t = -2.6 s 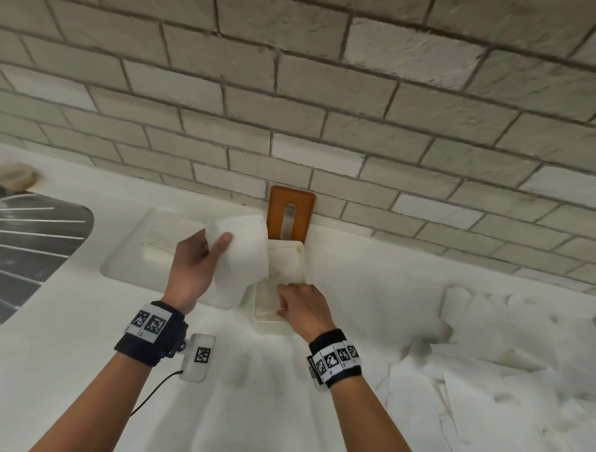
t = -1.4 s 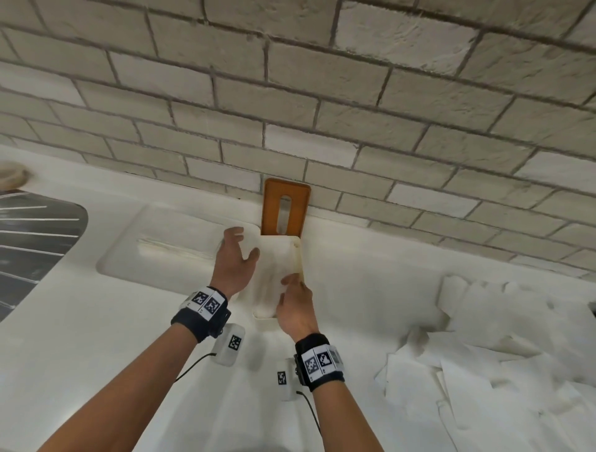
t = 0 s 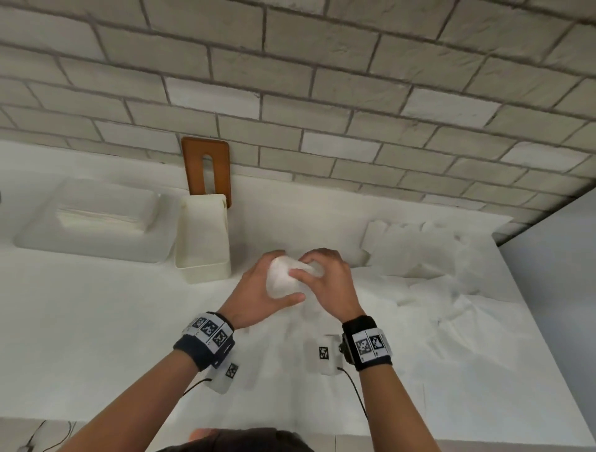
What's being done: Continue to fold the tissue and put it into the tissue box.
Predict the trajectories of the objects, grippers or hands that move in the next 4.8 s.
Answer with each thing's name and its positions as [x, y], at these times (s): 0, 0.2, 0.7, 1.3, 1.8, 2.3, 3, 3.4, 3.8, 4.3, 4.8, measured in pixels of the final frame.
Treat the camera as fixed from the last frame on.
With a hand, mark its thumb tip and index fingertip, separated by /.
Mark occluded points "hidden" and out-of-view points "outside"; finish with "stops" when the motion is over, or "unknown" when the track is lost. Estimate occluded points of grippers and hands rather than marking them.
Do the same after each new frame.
white tissue: [284, 277] [290, 258] [229, 259] [135, 245] [146, 228] [167, 213] [185, 196] [202, 219] [200, 223] [206, 232] [206, 232]
white tissue: hidden hidden [286, 232] [187, 190] [178, 238] hidden hidden hidden hidden hidden hidden
left hand: [303, 293]/[285, 257] [285, 252]/[275, 242] [213, 234]/[216, 245] [102, 232]/[104, 232] [112, 210]/[111, 205] [121, 182]/[145, 190] [158, 172]/[165, 168] [182, 220]/[168, 204] [182, 243]/[177, 217] [308, 291]/[309, 285] [341, 285]/[347, 283]
right hand: [291, 270]/[301, 268] [305, 252]/[313, 241] [299, 244]/[307, 228] [191, 216]/[201, 194] [177, 202]/[181, 199] [163, 192]/[165, 189] [182, 194]/[194, 178] [212, 233]/[212, 224] [214, 235]/[223, 221] [360, 294]/[387, 287] [412, 287]/[414, 283]

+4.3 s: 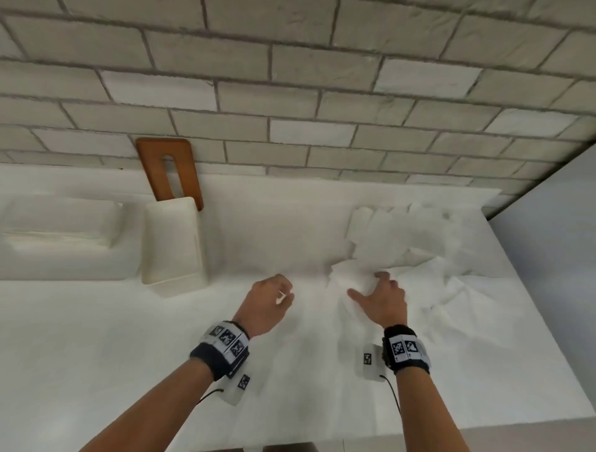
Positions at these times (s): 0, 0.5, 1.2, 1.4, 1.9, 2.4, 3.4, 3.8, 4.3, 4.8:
white tissue: hidden [404, 287] [357, 299] [343, 274] [377, 271] [310, 274] [156, 230] [168, 242] stops
white tissue: hidden [349, 284] [301, 298] [303, 293] [309, 278] hidden hidden hidden hidden hidden
white tissue: hidden hidden hidden hidden hidden hidden [318, 270] [318, 270] [283, 297] [272, 301]
left hand: [291, 295]/[292, 288] [327, 283]/[333, 281] [295, 283]/[296, 268] [306, 274]/[310, 268] [295, 249]/[299, 263] [280, 241]/[304, 244] [160, 261]/[158, 239] [196, 270]/[197, 254] [285, 292]/[273, 269] [264, 281]/[269, 275]
right hand: [349, 290]/[377, 278] [400, 279]/[403, 275] [351, 285]/[352, 267] [346, 262]/[360, 246] [376, 254]/[377, 246] [320, 251]/[320, 248] [169, 259]/[177, 249] [277, 305]/[285, 292] [291, 289]/[300, 286] [360, 286]/[360, 281]

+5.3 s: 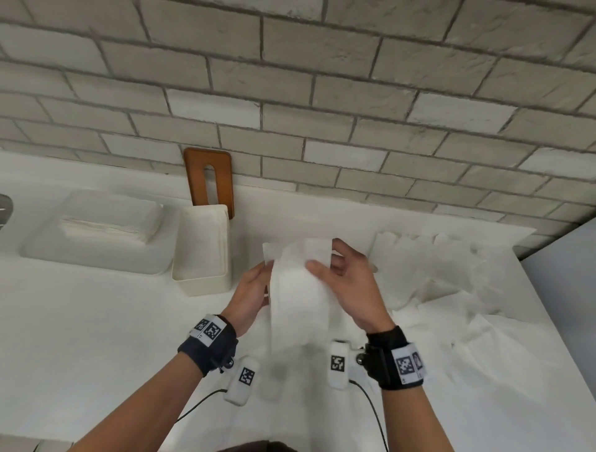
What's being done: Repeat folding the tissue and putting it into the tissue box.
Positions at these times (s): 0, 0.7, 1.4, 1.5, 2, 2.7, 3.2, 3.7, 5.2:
white tissue: [298, 294] [230, 234] [204, 232] [206, 237] stops
white tissue: hidden hidden [331, 295] [331, 295] [333, 278] [286, 321] [269, 322] [259, 332] [224, 255]
white tissue: hidden hidden hidden hidden hidden [330, 320] [320, 307] [297, 305] hidden
left hand: [277, 264]/[289, 263] [213, 219]/[220, 216] [202, 265]/[196, 240] [198, 259]/[196, 237] [279, 293]/[276, 289] [279, 294]/[272, 297] [260, 318]/[270, 307] [262, 314]/[264, 309] [214, 247]/[228, 251]
right hand: [308, 263]/[314, 254] [235, 233]/[258, 219] [210, 256]/[214, 247] [241, 251]/[242, 245] [332, 291]/[342, 285] [326, 303]/[338, 294] [328, 316]/[335, 308] [309, 310]/[332, 302] [251, 249]/[257, 235]

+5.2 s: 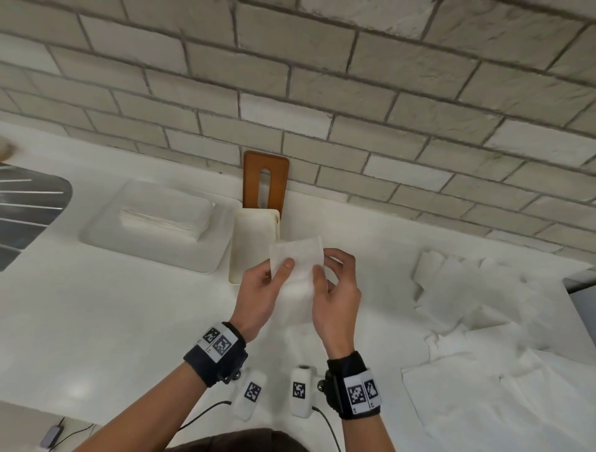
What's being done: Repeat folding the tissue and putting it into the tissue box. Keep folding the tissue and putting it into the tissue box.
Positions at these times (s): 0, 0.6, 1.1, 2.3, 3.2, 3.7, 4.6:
white tissue: [297, 270] [268, 249] [253, 230] [257, 249] [257, 249] [257, 249] hidden
white tissue: hidden hidden hidden hidden [492, 361] [409, 343] [198, 245]
white tissue: hidden hidden hidden hidden hidden [456, 367] [256, 240]
left hand: [286, 261]/[297, 265] [259, 247]/[262, 244] [235, 199]/[240, 199] [370, 344]/[374, 341] [403, 343]/[396, 327] [394, 344]/[389, 334] [205, 238]/[197, 227]
right hand: [322, 266]/[329, 253] [280, 230]/[294, 252] [265, 251]/[287, 247] [454, 388]/[423, 350] [498, 342]/[490, 343] [471, 361]/[470, 355] [267, 248]/[282, 217]

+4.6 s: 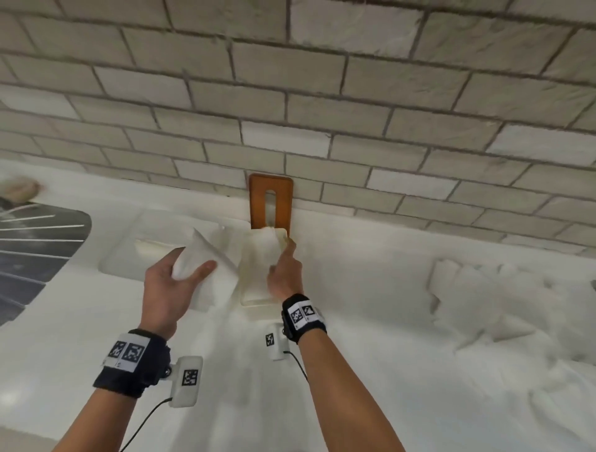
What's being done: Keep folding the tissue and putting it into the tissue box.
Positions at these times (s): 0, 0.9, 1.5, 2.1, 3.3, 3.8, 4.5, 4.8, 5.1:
white tissue: [207, 270] [269, 256] [261, 266] [255, 254] [267, 267] stops
white tissue: hidden hidden hidden hidden hidden hidden [507, 434] [507, 400] [494, 383]
left hand: [213, 263]/[204, 253] [235, 242]/[258, 244] [235, 242]/[259, 246] [229, 223]/[235, 218] [279, 299]/[276, 251] [387, 360]/[390, 357] [495, 427]/[518, 409] [501, 385]/[506, 374] [503, 347]/[484, 342]
right hand: [275, 268]/[288, 236] [297, 248]/[298, 258] [279, 254]/[279, 265] [277, 243]/[275, 247] [302, 290]/[298, 285] [517, 415]/[525, 406] [528, 401]/[506, 400] [585, 399]/outside [585, 404]/[595, 404]

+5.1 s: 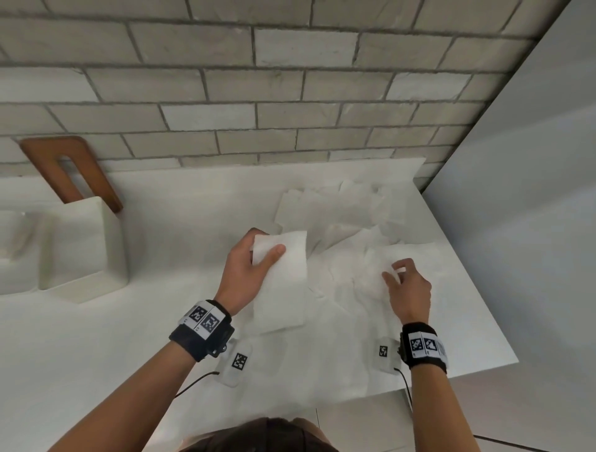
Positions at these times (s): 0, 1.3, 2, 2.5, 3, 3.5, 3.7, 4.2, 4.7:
white tissue: [280, 280] [297, 264] [264, 249] [238, 252] [114, 253] [17, 223] [13, 205] [46, 226] [51, 220]
white tissue: hidden [363, 264] [300, 263] hidden hidden hidden hidden hidden hidden
left hand: [282, 246]/[271, 247] [279, 242]/[290, 247] [262, 240]/[280, 249] [214, 230]/[233, 246] [97, 217]/[136, 210] [0, 188]/[18, 180] outside [78, 240]/[86, 216] [99, 232]/[95, 215]
right hand: [387, 274]/[393, 271] [375, 276]/[385, 253] [308, 238]/[318, 237] [270, 246]/[283, 249] [135, 212]/[139, 210] [36, 232]/[76, 203] [50, 248]/[57, 233] [61, 265]/[67, 259] [233, 260]/[231, 258]

